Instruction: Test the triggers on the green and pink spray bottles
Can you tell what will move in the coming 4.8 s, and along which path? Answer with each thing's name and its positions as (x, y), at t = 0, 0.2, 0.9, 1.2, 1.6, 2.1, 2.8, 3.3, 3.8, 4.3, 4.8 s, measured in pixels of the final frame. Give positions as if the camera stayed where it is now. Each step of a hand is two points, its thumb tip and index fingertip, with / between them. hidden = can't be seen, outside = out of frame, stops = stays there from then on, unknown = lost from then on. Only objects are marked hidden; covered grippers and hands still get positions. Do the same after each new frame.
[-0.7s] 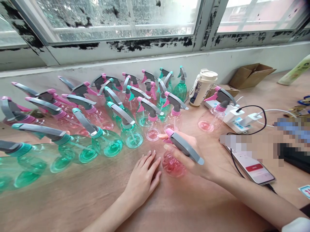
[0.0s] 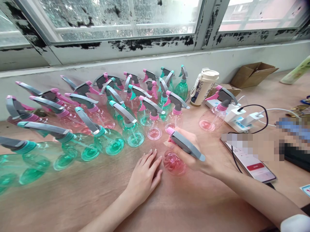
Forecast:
pink spray bottle with grey handle: (177, 153) (178, 155) (177, 154) (179, 154) (179, 156) (177, 154) (179, 155) (178, 153) (177, 155) (188, 162) hidden
right hand: (168, 143)/(174, 147) (168, 144)/(178, 151) (168, 147)/(163, 141) (169, 146)/(169, 147) (168, 148)/(170, 149) (168, 147)/(163, 134) (170, 144)/(176, 151) (169, 148)/(166, 144) (165, 155)/(170, 133) (184, 162)/(182, 157) unknown

